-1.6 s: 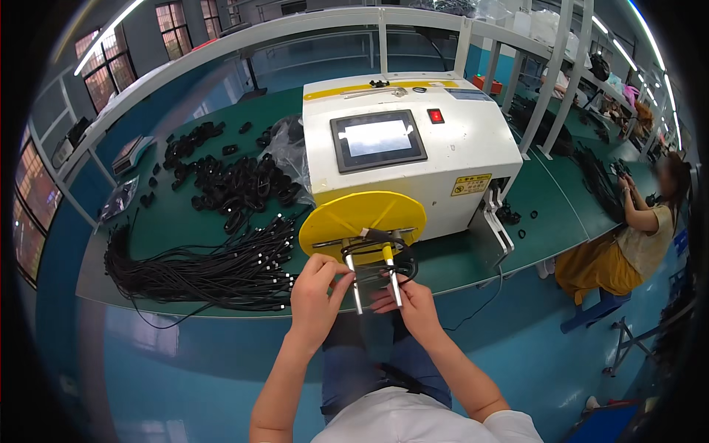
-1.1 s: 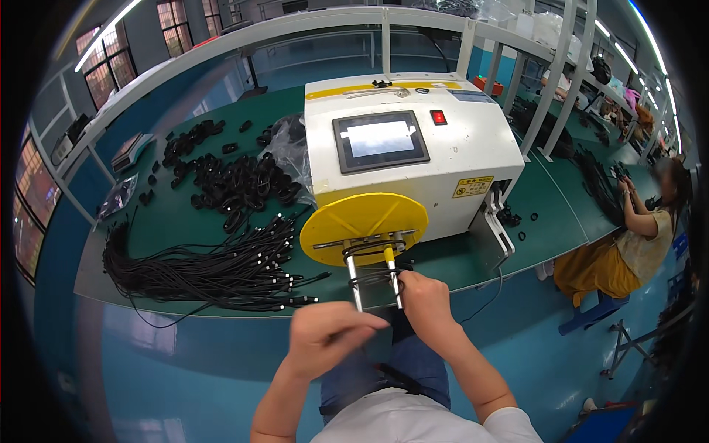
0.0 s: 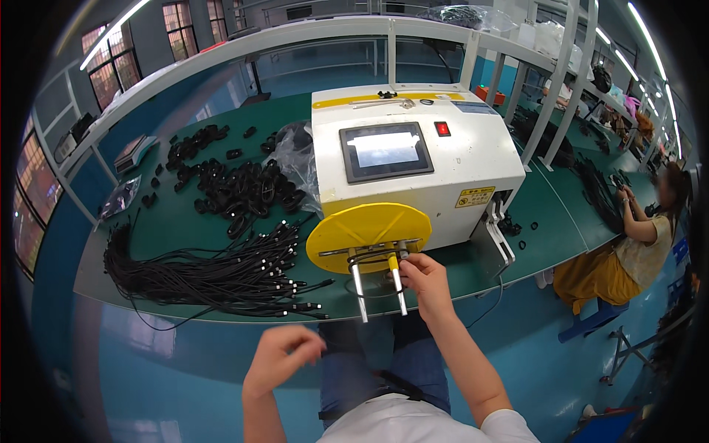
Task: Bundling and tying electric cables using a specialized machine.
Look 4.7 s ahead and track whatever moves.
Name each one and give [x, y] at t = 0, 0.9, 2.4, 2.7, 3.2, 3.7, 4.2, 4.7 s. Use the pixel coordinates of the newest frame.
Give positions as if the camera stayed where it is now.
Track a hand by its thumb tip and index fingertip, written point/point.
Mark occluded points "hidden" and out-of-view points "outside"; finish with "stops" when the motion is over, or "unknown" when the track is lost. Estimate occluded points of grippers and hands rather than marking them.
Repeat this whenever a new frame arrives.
black electric cable: [379, 277] [377, 293] [299, 279] [268, 300] [269, 297] [310, 287] [374, 276] [377, 275]
left hand: [326, 363]/[334, 355] [347, 328]/[347, 328] [293, 276]/[296, 283] [267, 297]/[272, 301] [269, 293]/[274, 297] [305, 294]/[309, 293] [356, 298]/[366, 284] [378, 304]/[386, 290]
right hand: [401, 264]/[395, 256] [410, 295]/[398, 284] [349, 368]/[346, 357] [355, 373]/[350, 367] [355, 374]/[349, 371] [356, 374]/[352, 371] [362, 369]/[356, 365] [407, 298]/[404, 289]

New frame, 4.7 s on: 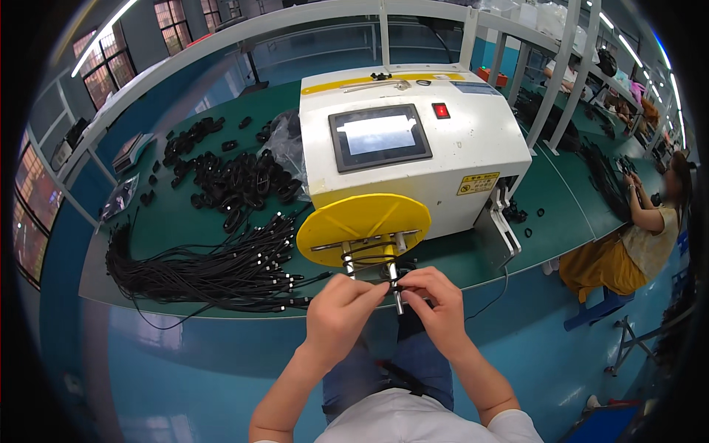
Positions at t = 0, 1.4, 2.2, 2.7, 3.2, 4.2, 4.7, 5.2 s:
black electric cable: [374, 269] [372, 276] [376, 277] [375, 276] [389, 275] [382, 280] [372, 279] [388, 274]
left hand: [376, 300]/[384, 286] [372, 310]/[368, 303] [363, 310]/[356, 305] [370, 305]/[360, 303] [377, 314]/[372, 260] [375, 305]/[363, 248] [363, 340]/[325, 257] [380, 285]/[375, 242]
right hand: [407, 293]/[404, 284] [400, 307]/[404, 294] [398, 305]/[391, 299] [396, 306]/[386, 297] [388, 311]/[387, 306] [406, 310]/[405, 304] [408, 310]/[401, 296] [408, 302]/[404, 289]

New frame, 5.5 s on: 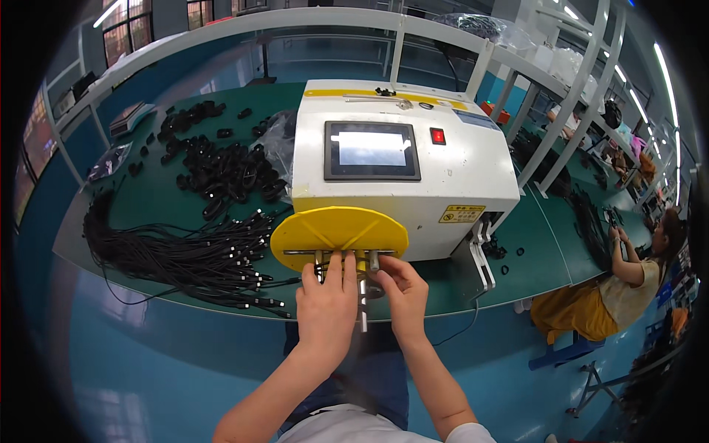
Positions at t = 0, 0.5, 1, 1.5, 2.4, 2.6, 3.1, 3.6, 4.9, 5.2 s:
black electric cable: [360, 288] [358, 289] [362, 298] [346, 373] [336, 358] [347, 373] [347, 375] [349, 354] [347, 351] [347, 348]
left hand: [340, 292]/[346, 256] [339, 294]/[343, 262] [341, 305]/[344, 285] [361, 388]/[350, 364] [352, 374]/[350, 368] [361, 389]/[364, 378] [368, 389]/[369, 382] [365, 359]/[366, 356] [350, 342]/[367, 344] [364, 343]/[362, 346]
right hand: [378, 273]/[380, 260] [365, 271]/[364, 264] [371, 309]/[369, 290] [361, 375]/[357, 365] [361, 354]/[352, 338] [345, 367]/[329, 341] [350, 368]/[334, 345] [382, 350]/[371, 333] [365, 356]/[362, 357] [431, 329]/[426, 325]

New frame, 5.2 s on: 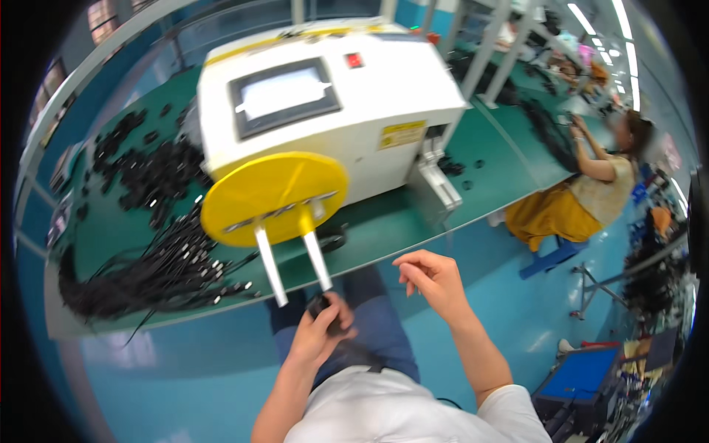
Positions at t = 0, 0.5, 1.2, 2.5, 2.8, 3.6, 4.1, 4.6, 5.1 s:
black electric cable: [323, 312] [341, 312] [349, 304] [354, 310] [421, 267] [412, 215] [390, 249] [354, 281] [351, 283]
small black tie band: hidden hidden hidden [457, 153] [482, 153] [464, 162] [421, 244] [382, 270] [354, 294]
left hand: [339, 302]/[338, 305] [360, 316]/[355, 311] [366, 305]/[361, 300] [369, 316]/[365, 311] [434, 273]/[430, 267] [436, 219]/[431, 216] [413, 255]/[407, 248] [379, 292]/[377, 277] [357, 295]/[351, 279]
right hand: [405, 268]/[398, 265] [465, 191]/[469, 189] [458, 165]/[459, 164] [454, 150]/[459, 153] [481, 152]/[484, 155] [464, 163]/[469, 157] [436, 249]/[432, 238] [389, 267]/[387, 269] [359, 318]/[352, 305]

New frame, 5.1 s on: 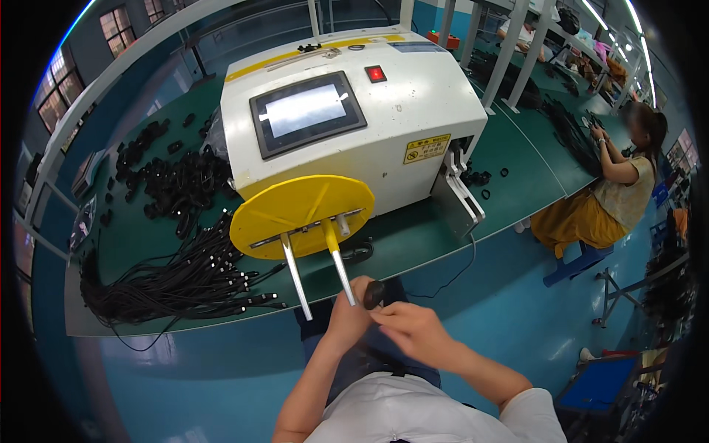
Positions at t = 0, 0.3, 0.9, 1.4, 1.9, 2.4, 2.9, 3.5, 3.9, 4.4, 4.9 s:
black electric cable: [374, 295] [383, 296] [382, 294] [389, 306] [381, 288] [389, 292] [388, 303] [380, 303] [373, 296] [350, 307] [300, 308]
left hand: [380, 306]/[374, 290] [383, 301]/[375, 286] [394, 321]/[388, 294] [363, 312]/[378, 310] [393, 306]/[388, 261] [394, 310]/[392, 267] [390, 304]/[391, 272] [366, 294]/[380, 266] [360, 290]/[370, 267] [358, 313]/[353, 285] [299, 306]/[302, 290]
right hand: [382, 329]/[375, 316] [388, 299]/[382, 294] [392, 288]/[387, 291] [405, 296]/[401, 301] [392, 290]/[389, 290] [401, 306]/[396, 300] [394, 298]/[383, 271] [393, 282]/[386, 259] [384, 326]/[384, 315] [384, 328]/[381, 309] [366, 315]/[357, 297]

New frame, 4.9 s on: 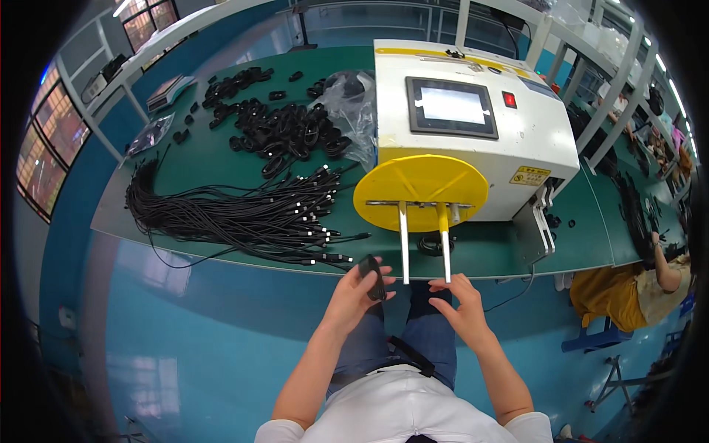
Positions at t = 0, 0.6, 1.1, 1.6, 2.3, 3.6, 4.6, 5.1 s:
black electric cable: [372, 278] [313, 182] hidden hidden hidden hidden hidden hidden
black electric cable: hidden hidden hidden hidden hidden [298, 233] [436, 221] [391, 207]
left hand: [374, 275]/[379, 263] [290, 173]/[316, 172] [290, 226]/[285, 215] [291, 228]/[285, 219] [273, 232]/[272, 225] [273, 236]/[271, 217] [432, 218]/[428, 214] [367, 213]/[370, 206]
right hand: [433, 302]/[433, 283] [411, 294]/[409, 281] [378, 285]/[374, 273] [343, 265]/[337, 253] [316, 260]/[310, 250] [302, 234]/[305, 230] [452, 233]/[451, 226] [451, 220]/[451, 213]

